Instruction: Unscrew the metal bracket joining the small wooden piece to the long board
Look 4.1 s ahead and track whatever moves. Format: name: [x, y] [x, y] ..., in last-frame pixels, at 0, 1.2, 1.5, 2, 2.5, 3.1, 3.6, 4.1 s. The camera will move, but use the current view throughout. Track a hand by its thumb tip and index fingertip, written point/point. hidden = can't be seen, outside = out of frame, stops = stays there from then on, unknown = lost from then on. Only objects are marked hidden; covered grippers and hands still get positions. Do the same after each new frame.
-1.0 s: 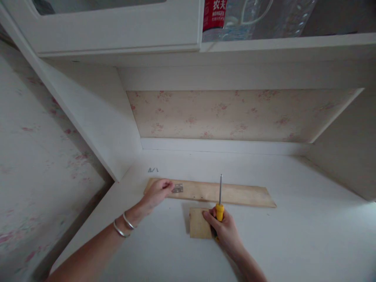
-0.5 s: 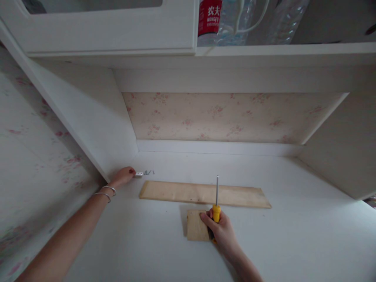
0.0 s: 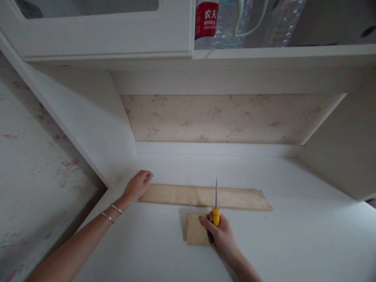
yellow and black screwdriver: [216, 215] [222, 212] [221, 211] [223, 213] [222, 211] [219, 208] [218, 209] [201, 202]
small square wooden piece: [198, 229] [168, 175] stops
long wooden board: [205, 197] [205, 197] [205, 197] [207, 198] [196, 165] [177, 158] [174, 156] [173, 156]
left hand: [150, 177]/[151, 177] [167, 182]/[168, 172] [173, 193]/[176, 178] [191, 209]/[195, 194] [185, 175]/[188, 163] [171, 164]/[177, 156] [167, 160]/[173, 155] [168, 186]/[175, 182]
right hand: [202, 217]/[210, 223] [211, 208]/[212, 216] [209, 209]/[212, 216] [211, 210]/[214, 216] [211, 208]/[214, 214] [209, 207]/[212, 215] [208, 207]/[210, 215] [195, 206]/[195, 205]

